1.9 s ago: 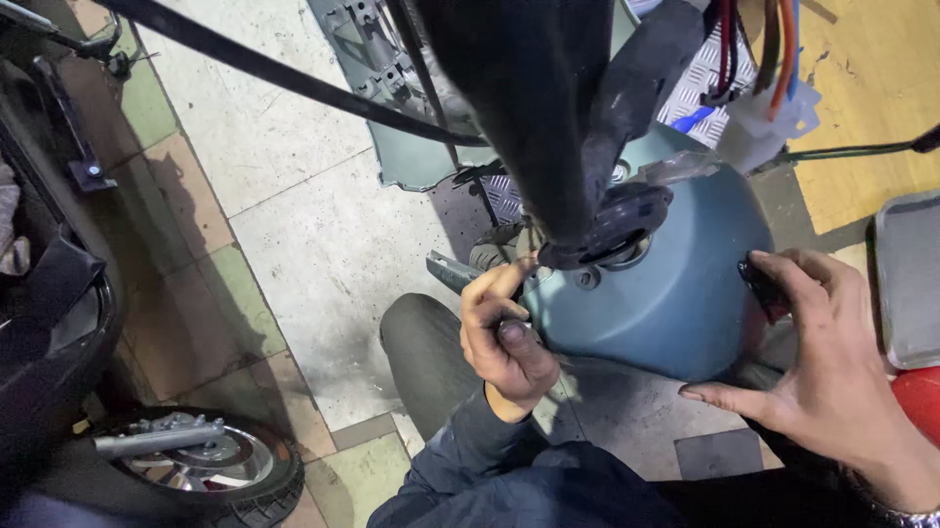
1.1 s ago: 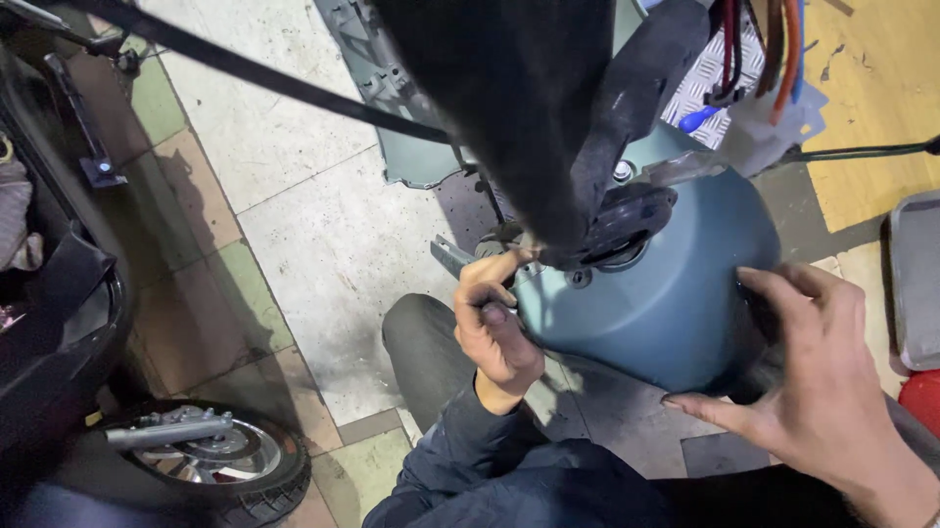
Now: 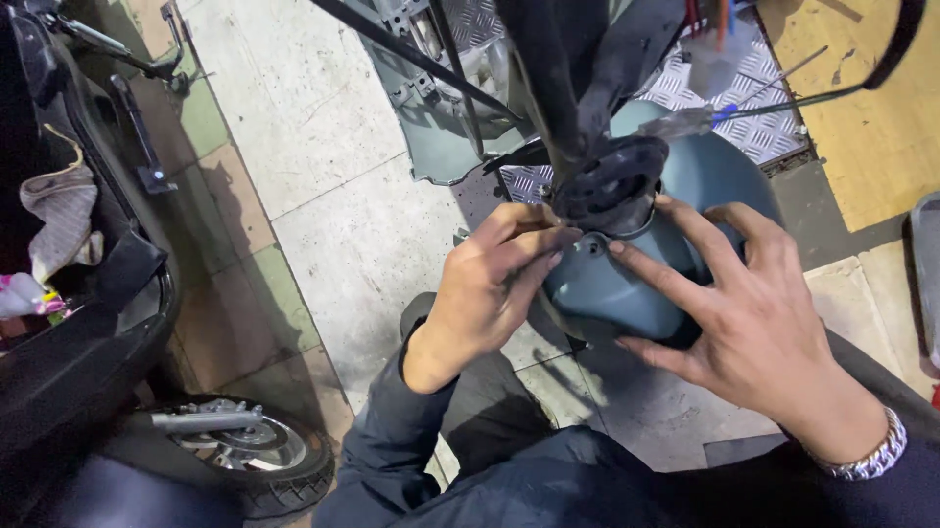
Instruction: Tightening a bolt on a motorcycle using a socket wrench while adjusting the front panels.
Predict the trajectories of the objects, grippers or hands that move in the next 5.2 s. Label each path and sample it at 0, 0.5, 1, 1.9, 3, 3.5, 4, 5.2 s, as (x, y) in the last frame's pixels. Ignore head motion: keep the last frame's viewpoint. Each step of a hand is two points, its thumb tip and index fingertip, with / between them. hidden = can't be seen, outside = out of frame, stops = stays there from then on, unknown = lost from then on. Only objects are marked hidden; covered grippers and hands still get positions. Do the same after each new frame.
teal front fender: (664, 242) (690, 240) (695, 245) (701, 244) (701, 243) (691, 255) stops
left hand: (552, 253)/(574, 234) (591, 252)/(591, 230) (570, 247)/(580, 246) (578, 259)/(603, 233) (583, 255)/(588, 261) (603, 253)/(603, 237) (595, 242)/(584, 238) (591, 245)/(591, 235)
right hand: (616, 341)/(617, 246) (617, 343)/(616, 248) (616, 341)/(626, 248) (620, 346)/(629, 247) (622, 346)/(631, 247) (700, 354)/(754, 176) (758, 323)/(778, 200) (771, 299)/(759, 198)

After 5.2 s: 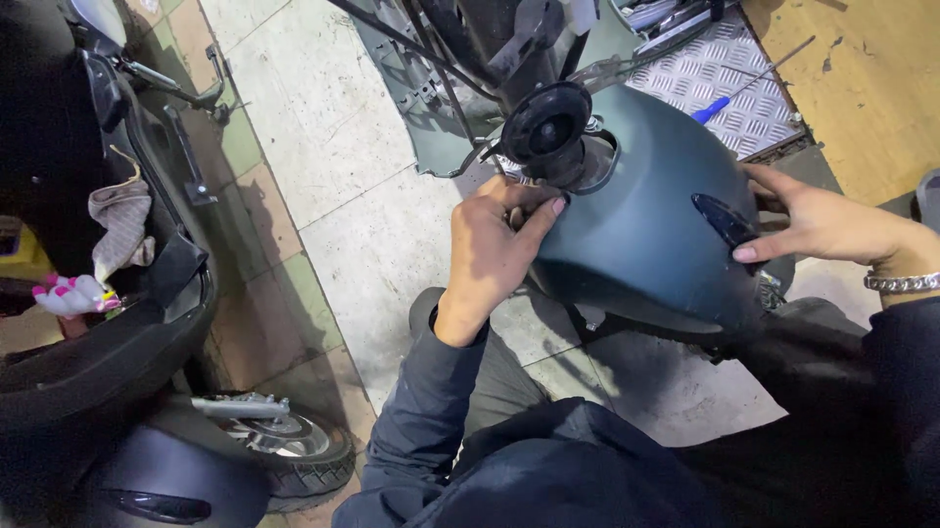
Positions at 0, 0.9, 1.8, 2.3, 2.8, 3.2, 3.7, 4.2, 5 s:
teal front fender: (649, 217) (649, 215) (648, 218) (648, 215) (647, 214) (648, 215) (649, 214) (648, 213) (667, 242)
left hand: (556, 204)/(557, 196) (559, 204)/(558, 196) (558, 203)/(550, 200) (560, 204)/(554, 196) (558, 205)/(552, 200) (558, 202)/(554, 201) (565, 204)/(552, 197) (552, 202)/(541, 194) (511, 208)/(496, 203)
right hand: (740, 257)/(727, 168) (738, 259)/(722, 169) (738, 263)/(724, 164) (740, 261)/(719, 169) (738, 262)/(715, 165) (738, 263)/(718, 164) (740, 262)/(719, 161) (740, 263)/(715, 164) (765, 290)/(757, 167)

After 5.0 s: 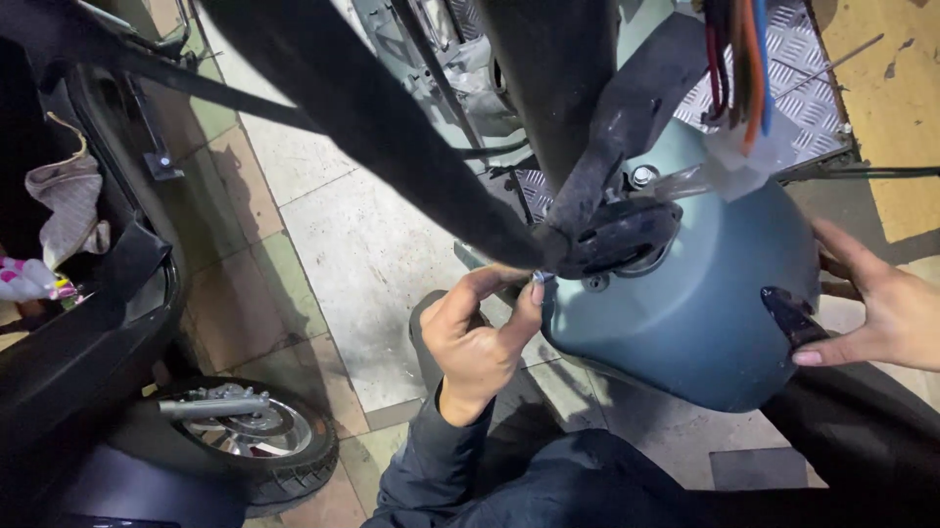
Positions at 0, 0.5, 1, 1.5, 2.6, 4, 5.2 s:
left hand: (536, 284)/(517, 275) (547, 287)/(529, 282) (598, 294)/(582, 281) (595, 301)/(576, 263) (600, 291)/(589, 278) (587, 301)/(585, 284) (921, 444)/(919, 453)
right hand: (805, 361)/(818, 215) (816, 359)/(815, 214) (809, 361)/(812, 213) (801, 365)/(801, 212) (801, 353)/(795, 207) (792, 354)/(780, 211) (867, 194)/(859, 170)

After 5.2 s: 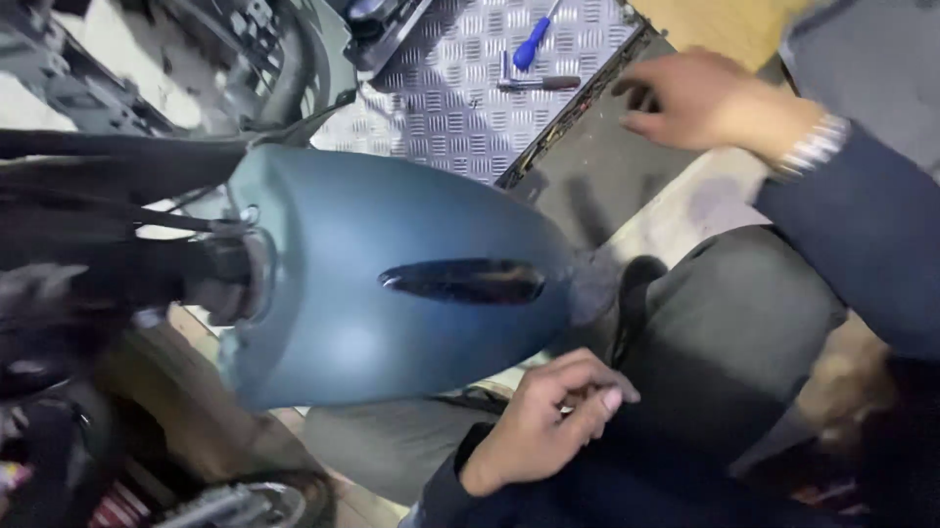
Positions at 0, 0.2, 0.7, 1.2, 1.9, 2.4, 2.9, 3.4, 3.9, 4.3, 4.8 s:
socket ratchet wrench with black handle: (535, 82) (549, 85) (542, 92) (227, 69) (295, 111) (334, 134) hidden hidden hidden (289, 81) (322, 107)
left hand: (620, 392)/(632, 399) (627, 397)/(639, 388) (479, 450)/(484, 417) (1, 419)/(30, 387) (79, 340)/(106, 320) (168, 308)/(157, 266) (180, 389)/(174, 363) (226, 243)/(187, 156) (213, 257)/(170, 167) stops
right hand: (624, 119)/(621, 94) (579, 116)/(579, 99) (534, 96)/(532, 87) (263, 137)/(247, 24) (228, 139)/(282, 39) (198, 141)/(238, 106) (192, 155)/(229, 126) (206, 153)/(227, 93) (223, 142)/(213, 76) (236, 91)/(226, 65) (227, 122)/(213, 79)

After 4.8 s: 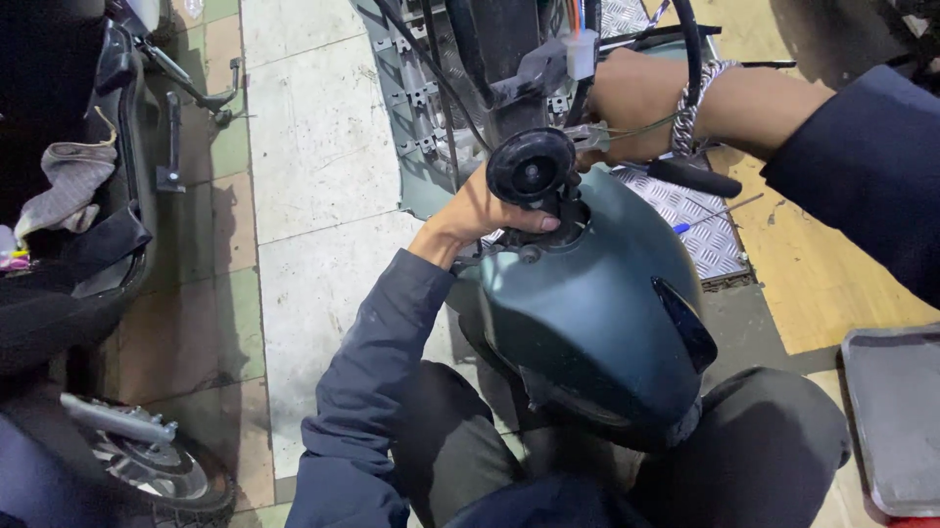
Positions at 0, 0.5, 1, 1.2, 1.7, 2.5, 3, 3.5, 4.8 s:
socket ratchet wrench with black handle: (668, 172) (652, 152) (654, 149) (656, 148) (659, 146) hidden hidden (657, 206) (671, 184)
left hand: (555, 227)/(564, 161) (556, 227)/(568, 172) (555, 227)/(567, 171) (556, 227)/(568, 172) (556, 227)/(568, 172) (555, 227)/(565, 173) (556, 227)/(570, 166) (556, 225)/(564, 165) (560, 227)/(578, 175)
right hand: (585, 157)/(586, 133) (612, 126)/(601, 119) (592, 157)/(589, 133) (609, 150)/(586, 137) (604, 127)/(585, 126) (577, 109)/(538, 106) (603, 116)/(580, 104) (587, 169)/(551, 119) (607, 147)/(574, 119)

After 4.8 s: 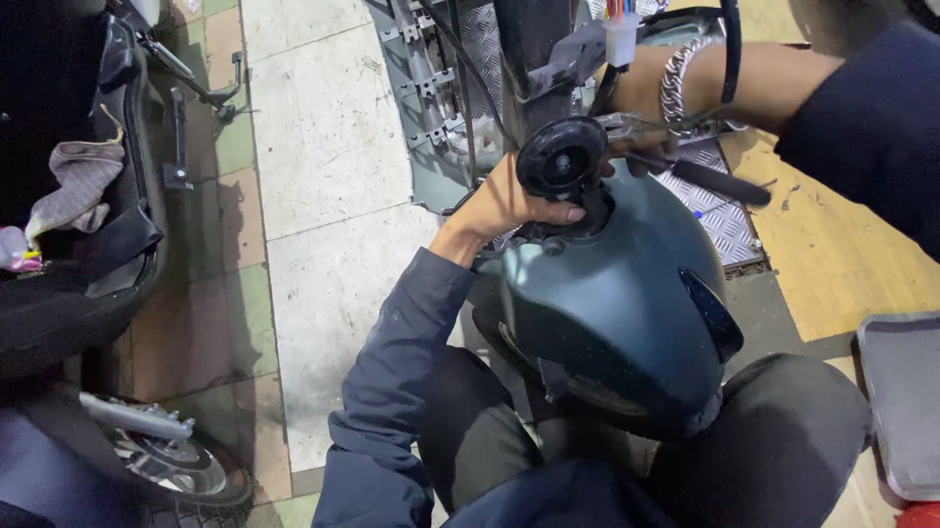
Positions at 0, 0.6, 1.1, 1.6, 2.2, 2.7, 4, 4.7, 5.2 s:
socket ratchet wrench with black handle: (690, 173) (702, 157) (771, 136) (761, 347) (673, 358) (684, 373) (805, 438) (691, 455) (689, 447)
small silver bolt: hidden hidden hidden hidden (488, 227) (553, 226) (558, 243) (553, 243) hidden
left hand: (583, 219)/(600, 165) (580, 219)/(586, 172) (394, 282)/(411, 277) (503, 235)/(502, 226) (489, 235)/(484, 217) (551, 238)/(542, 225) (544, 251)/(557, 235) (527, 266)/(548, 237) (554, 248)/(543, 239)
right hand: (625, 136)/(591, 108) (618, 144)/(640, 125) (710, 158)/(732, 112) (707, 324)/(721, 298) (640, 354)/(681, 308) (654, 367)/(698, 331) (806, 401)/(790, 423) (700, 409)/(704, 421) (711, 406)/(705, 415)

